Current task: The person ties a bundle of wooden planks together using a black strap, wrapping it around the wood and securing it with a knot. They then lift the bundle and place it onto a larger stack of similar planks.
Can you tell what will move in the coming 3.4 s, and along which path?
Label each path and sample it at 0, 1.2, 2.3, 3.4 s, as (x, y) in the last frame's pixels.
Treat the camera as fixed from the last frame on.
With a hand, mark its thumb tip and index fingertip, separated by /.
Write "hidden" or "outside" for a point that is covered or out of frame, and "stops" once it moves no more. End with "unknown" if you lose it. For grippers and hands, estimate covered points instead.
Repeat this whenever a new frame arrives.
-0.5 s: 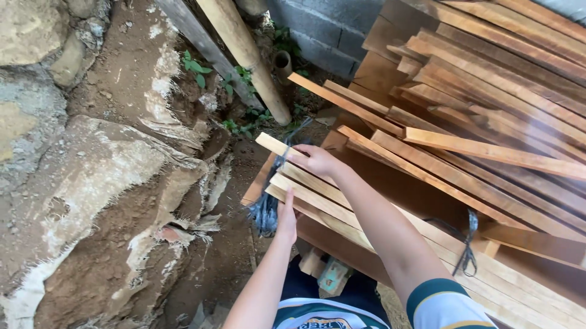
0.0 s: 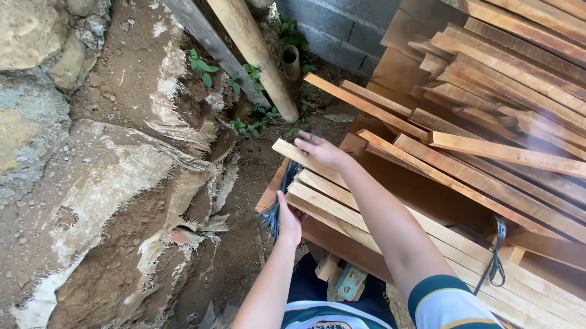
bundle of pale wooden planks: (531, 297) (540, 311) (547, 300) (546, 320)
left hand: (277, 191)/(295, 191) (376, 224)/(352, 234) outside (531, 321)/(506, 308)
right hand: (296, 144)/(299, 136) (401, 224)/(399, 212) (535, 288)/(536, 271) (585, 313)/(565, 297)

